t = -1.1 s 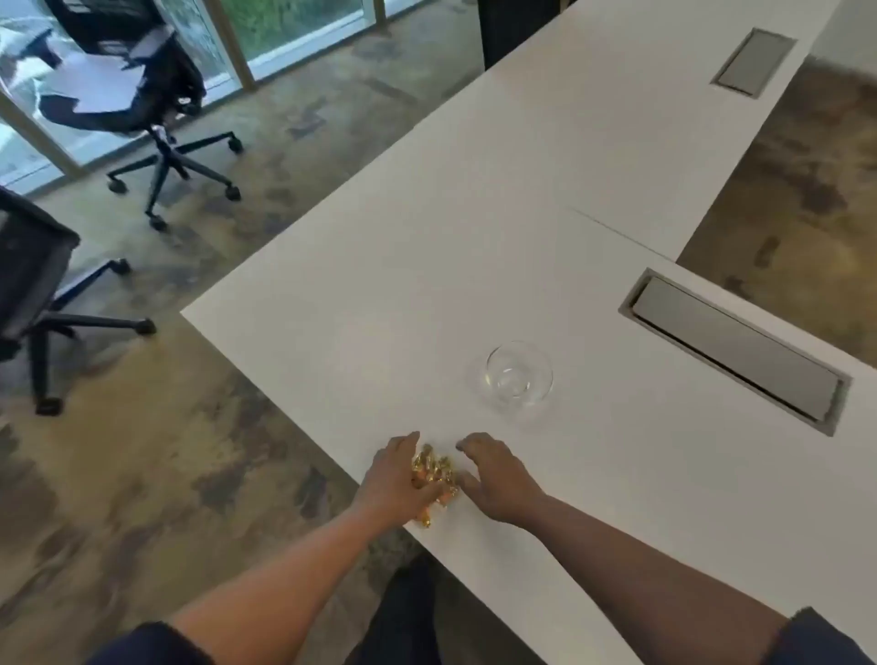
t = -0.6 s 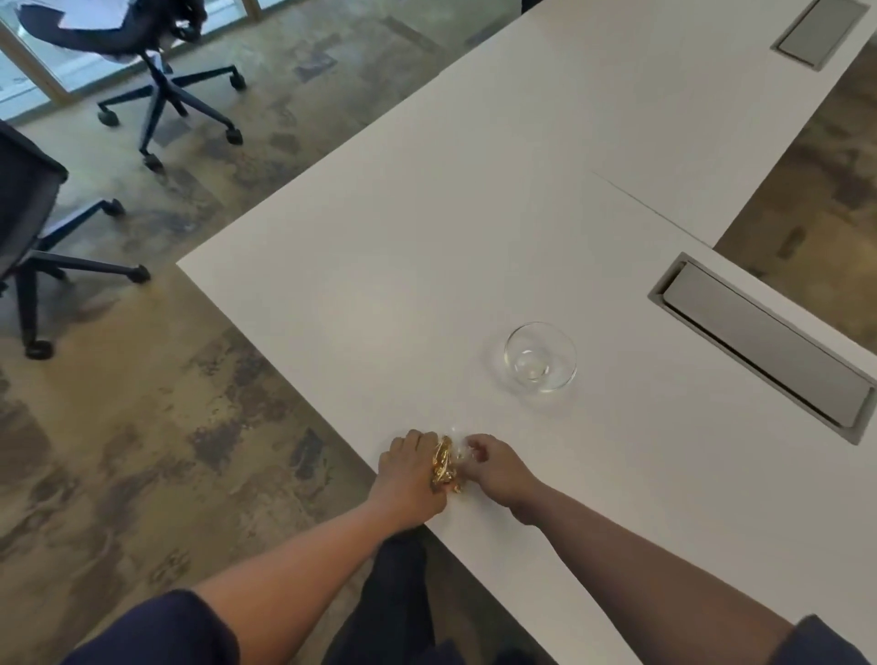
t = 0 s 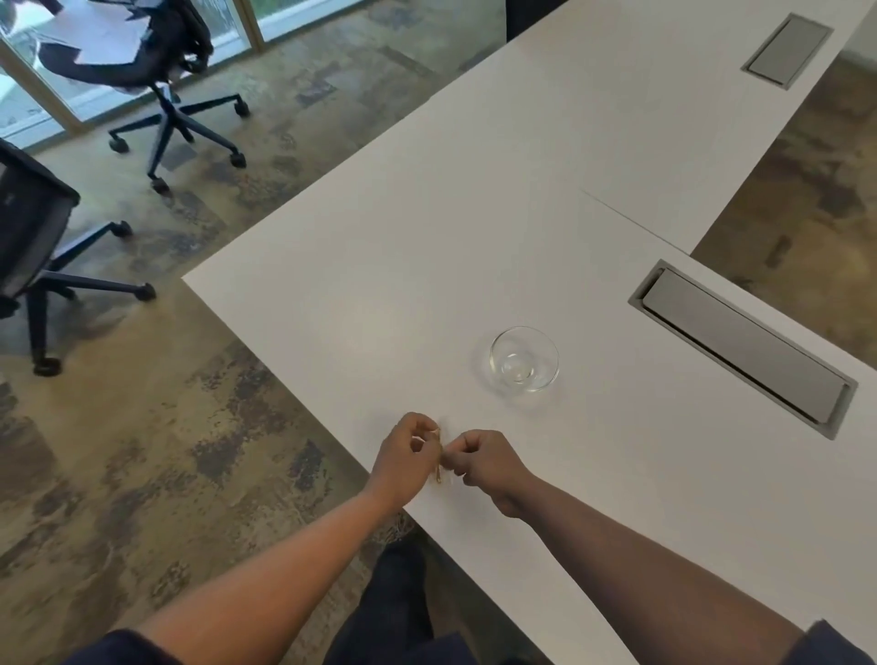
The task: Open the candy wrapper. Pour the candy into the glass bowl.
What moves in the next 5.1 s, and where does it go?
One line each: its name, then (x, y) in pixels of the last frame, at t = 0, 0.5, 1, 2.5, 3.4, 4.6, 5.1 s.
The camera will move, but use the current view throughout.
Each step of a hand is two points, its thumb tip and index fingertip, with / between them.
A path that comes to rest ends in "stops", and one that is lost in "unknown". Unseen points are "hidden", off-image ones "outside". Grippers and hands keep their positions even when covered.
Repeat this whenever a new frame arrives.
clear plastic candy wrapper: (438, 455) (450, 450) (452, 442) (455, 439) (463, 450) (556, 436) (587, 390)
gold, orange and black candies: (438, 463) (447, 464) hidden (455, 447) (460, 449) (540, 437) (585, 396)
left hand: (437, 445)/(437, 433) (446, 440)/(451, 444) (445, 470)/(441, 472) (455, 454)/(439, 444) (448, 431)/(444, 429) (573, 413)/(581, 418) (496, 363)/(494, 349)
right hand: (441, 462)/(446, 468) (448, 458)/(446, 462) (456, 457)/(454, 456) (466, 460)/(471, 473) (474, 461)/(486, 474) (571, 395)/(542, 398) (618, 382)/(602, 381)

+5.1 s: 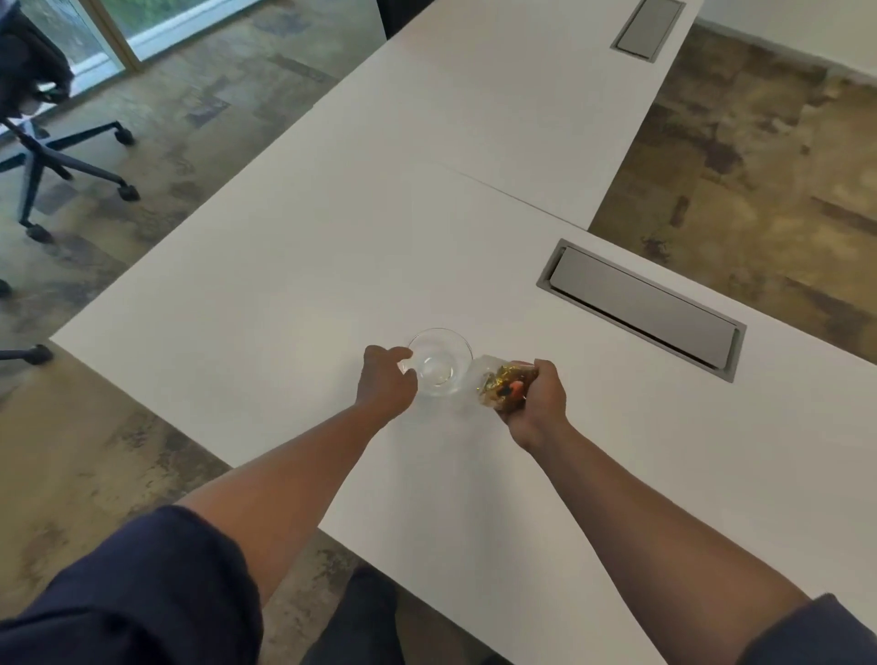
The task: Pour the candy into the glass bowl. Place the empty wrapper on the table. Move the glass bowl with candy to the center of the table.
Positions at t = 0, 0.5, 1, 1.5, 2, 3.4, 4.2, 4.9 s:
clear plastic candy wrapper: (499, 383) (449, 356) (451, 345) (431, 359) (383, 437) (362, 441) stops
gold, orange and black candies: (504, 387) (456, 356) (439, 371) (439, 371) (439, 371) (439, 371) (507, 370) (642, 449)
small glass bowl: (438, 362) (438, 362) (438, 362) (438, 362) (438, 362) (438, 362) (510, 360) (655, 444)
left hand: (409, 372)/(407, 357) (418, 376)/(411, 356) (418, 383)/(409, 354) (448, 374)/(417, 336) (368, 415)/(364, 418) (397, 341)/(409, 334) (480, 330)/(505, 328) (620, 392)/(651, 403)
right hand: (527, 368)/(511, 370) (479, 327)/(470, 343) (465, 314)/(469, 298) (492, 336)/(481, 342) (395, 449)/(408, 438) (481, 353)/(475, 344) (539, 344)/(531, 334) (686, 436)/(678, 420)

